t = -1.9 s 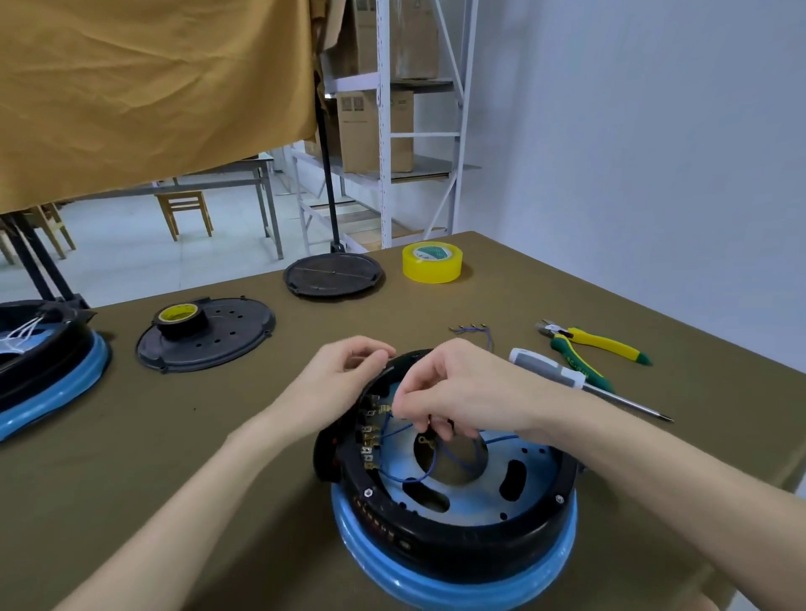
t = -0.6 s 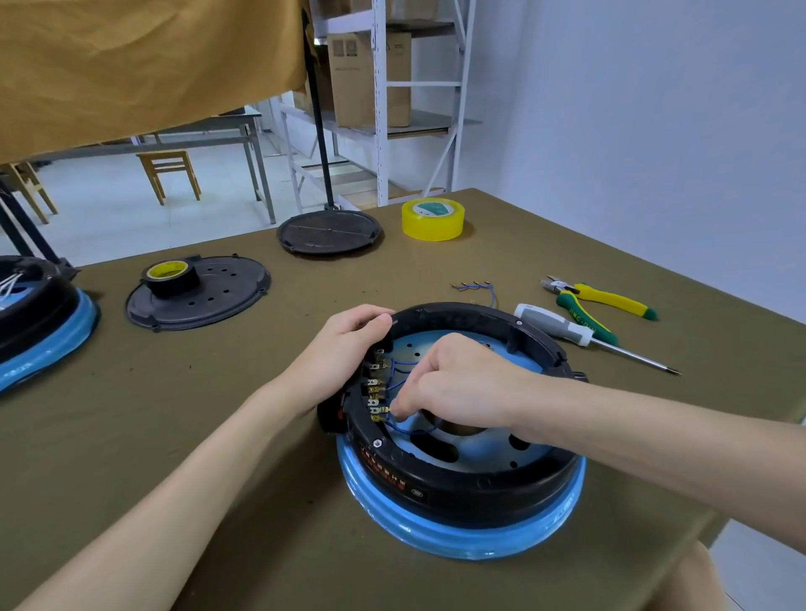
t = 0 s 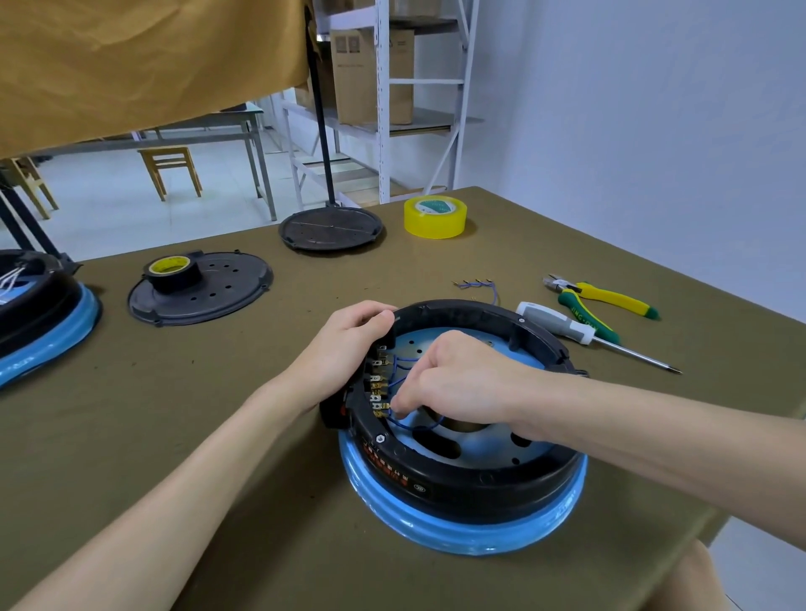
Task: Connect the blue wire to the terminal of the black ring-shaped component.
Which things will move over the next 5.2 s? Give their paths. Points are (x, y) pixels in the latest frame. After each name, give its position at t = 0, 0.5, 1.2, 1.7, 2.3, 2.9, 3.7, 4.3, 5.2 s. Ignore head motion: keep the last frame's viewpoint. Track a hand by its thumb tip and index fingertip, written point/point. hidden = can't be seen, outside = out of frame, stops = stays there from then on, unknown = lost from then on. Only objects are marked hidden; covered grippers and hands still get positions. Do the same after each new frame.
short blue wire with brass terminals: (401, 415) (400, 416) (393, 409) (456, 307) (479, 316) (506, 346) (513, 361) (511, 358) (507, 363)
left hand: (387, 311)/(403, 314) (366, 309)/(393, 314) (334, 298)/(368, 305) (423, 300)/(451, 301) (447, 283)/(453, 285) (517, 333)/(520, 349) (527, 364)/(530, 376) stops
right hand: (389, 402)/(400, 408) (388, 402)/(413, 409) (384, 406)/(400, 402) (456, 295)/(446, 306) (469, 283)/(451, 304) (530, 306)/(501, 317) (531, 308)/(504, 318) (531, 308)/(505, 317) (550, 317)/(582, 359)

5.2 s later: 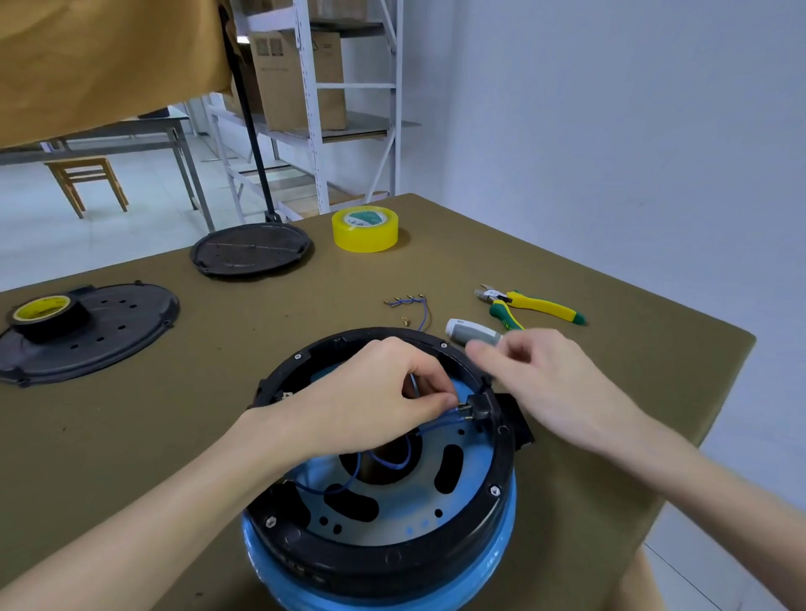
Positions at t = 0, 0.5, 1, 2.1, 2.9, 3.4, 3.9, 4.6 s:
black ring housing with blue base: (382, 469) (380, 470) (380, 473) (379, 473) (382, 461) (381, 452) (386, 465) (393, 472)
short blue wire with brass terminals: (428, 396) (441, 406) (444, 407) (445, 405) (432, 403) stops
branched blue wire with several connectors: (416, 301) (416, 301) (416, 301) (416, 301) (403, 305) (406, 223) (383, 367) (352, 391)
left hand: (452, 395)/(453, 411) (451, 394)/(452, 410) (453, 394)/(452, 410) (453, 389)/(456, 406) (321, 327)/(351, 321) (315, 333)/(349, 323) (283, 377)/(309, 344) (271, 376)/(303, 348)
right hand: (467, 344)/(504, 384) (488, 408)/(508, 419) (487, 407)/(490, 419) (488, 406)/(486, 416) (415, 304)/(417, 294) (414, 228)/(410, 222) (335, 365)/(340, 378) (315, 391)/(313, 399)

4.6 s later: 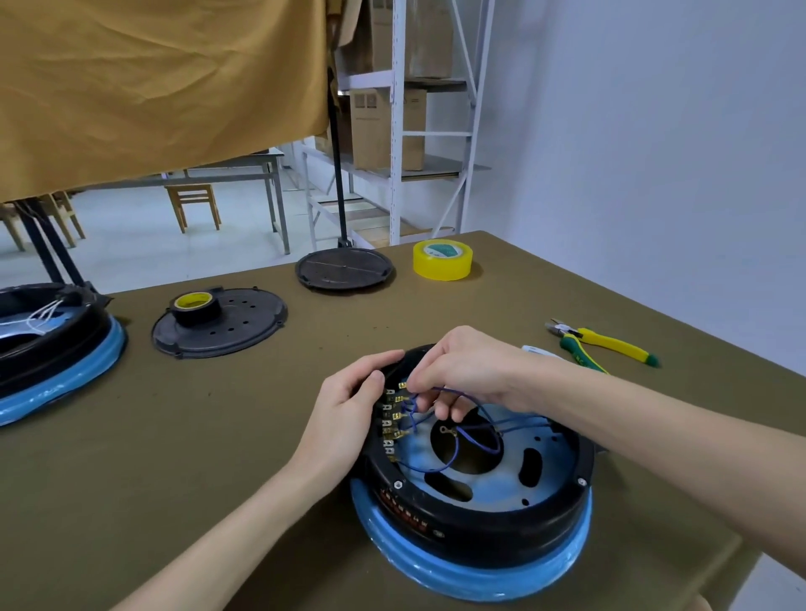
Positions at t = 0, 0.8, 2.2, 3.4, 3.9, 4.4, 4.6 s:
black ring housing with blue base: (471, 471) (471, 470) (472, 473) (498, 466) (499, 466) (501, 466) (505, 464)
branched blue wire with several connectors: (443, 393) (440, 398) (419, 408) (436, 409) (439, 418) (439, 420) (441, 403)
left hand: (377, 372)/(405, 352) (375, 372)/(404, 353) (372, 372)/(406, 353) (384, 395)/(405, 398) (394, 393)/(402, 421) (393, 397)/(398, 430) (400, 401)/(403, 422)
right hand: (412, 389)/(409, 396) (405, 395)/(401, 398) (396, 391)/(396, 392) (419, 385)/(424, 397) (423, 403)/(421, 404) (422, 403)/(426, 411) (422, 401)/(421, 393)

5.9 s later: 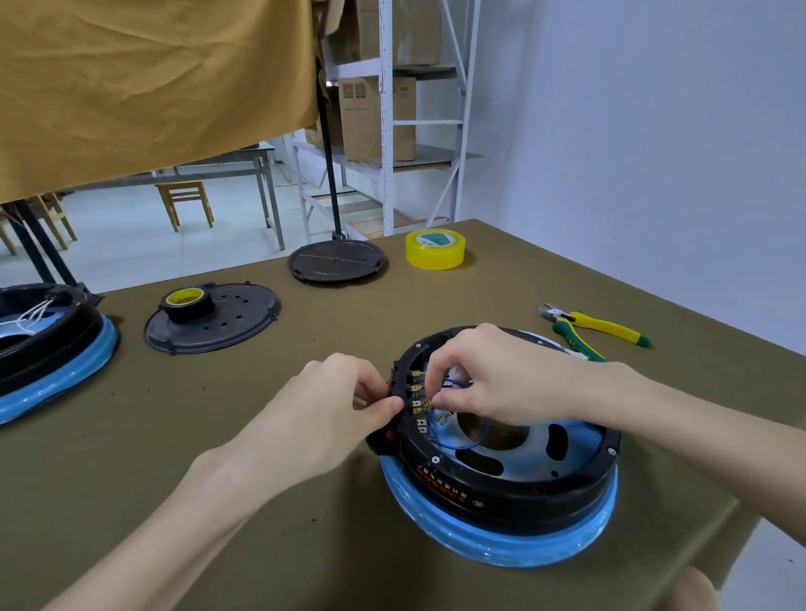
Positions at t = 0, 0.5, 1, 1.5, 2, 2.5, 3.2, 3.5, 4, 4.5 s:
left hand: (400, 395)/(393, 403) (394, 392)/(365, 440) (393, 395)/(366, 439) (393, 395)/(369, 439) (400, 399)/(376, 441) (396, 398)/(366, 442) (403, 403)/(393, 435) (401, 404)/(380, 445) (402, 408)/(380, 451) (405, 409)/(373, 454)
right hand: (431, 393)/(435, 402) (427, 393)/(425, 402) (430, 393)/(425, 399) (432, 396)/(425, 407) (416, 410)/(426, 415) (419, 410)/(429, 416) (441, 435)/(435, 425) (432, 432)/(430, 430) (434, 424)/(430, 428) (437, 425)/(433, 428)

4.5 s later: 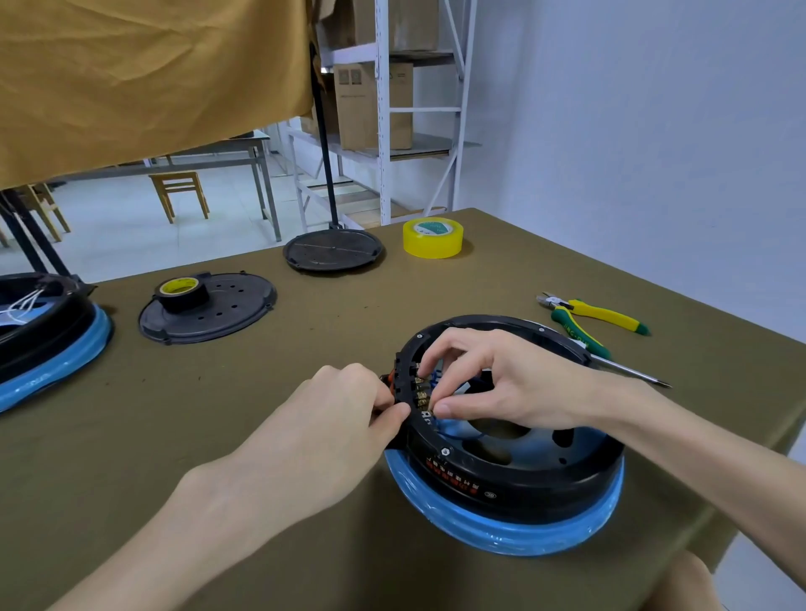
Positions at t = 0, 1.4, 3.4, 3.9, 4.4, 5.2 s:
branched blue wire with several connectors: (438, 378) (431, 391) (433, 391) (444, 387) (466, 389) (472, 360)
left hand: (402, 396)/(370, 441) (413, 421)/(400, 436) unknown
right hand: (434, 412)/(431, 415) (443, 415)/(435, 411) (431, 415)/(435, 420) (440, 415)/(441, 421) (443, 415)/(441, 415) (431, 386)/(434, 388)

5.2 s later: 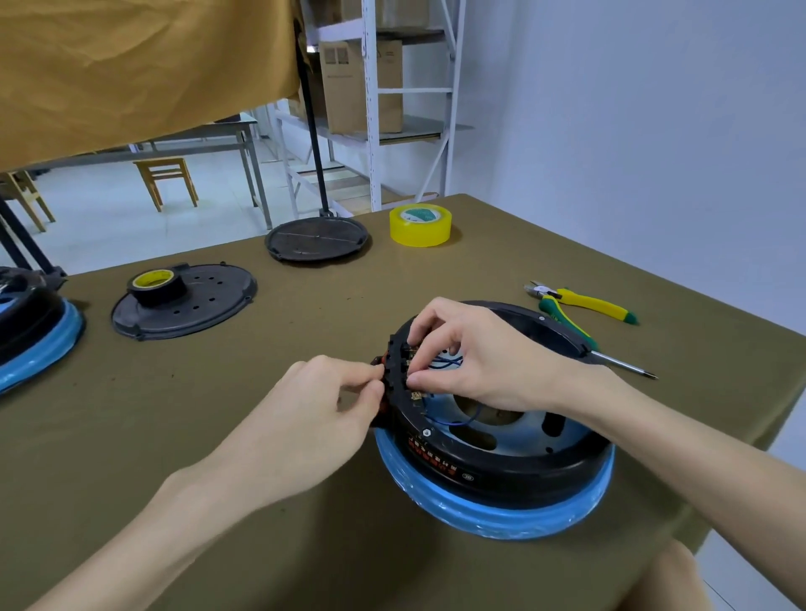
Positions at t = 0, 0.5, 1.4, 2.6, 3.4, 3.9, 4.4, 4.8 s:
black ring housing with blue base: (495, 420) (497, 420) (499, 424) (479, 420) (476, 427) (467, 410) (477, 413) (477, 413)
branched blue wire with several connectors: (438, 362) (436, 372) (470, 344) stops
short blue wire with brass terminals: hidden hidden hidden (485, 285) (480, 335) (389, 333) (417, 341) (433, 346)
left hand: (377, 378)/(408, 377) (381, 369)/(394, 329) (364, 341)/(396, 333) (393, 342)/(414, 326) (489, 309)/(506, 309) (389, 304)/(407, 306) (426, 321)/(430, 321) (393, 303)/(415, 315)
right hand: (409, 382)/(412, 384) (417, 361)/(419, 369) (426, 310)/(431, 324) (469, 271)/(469, 275) (526, 289)/(514, 302) (513, 313)/(500, 307) (427, 330)/(425, 318) (439, 342)/(432, 342)

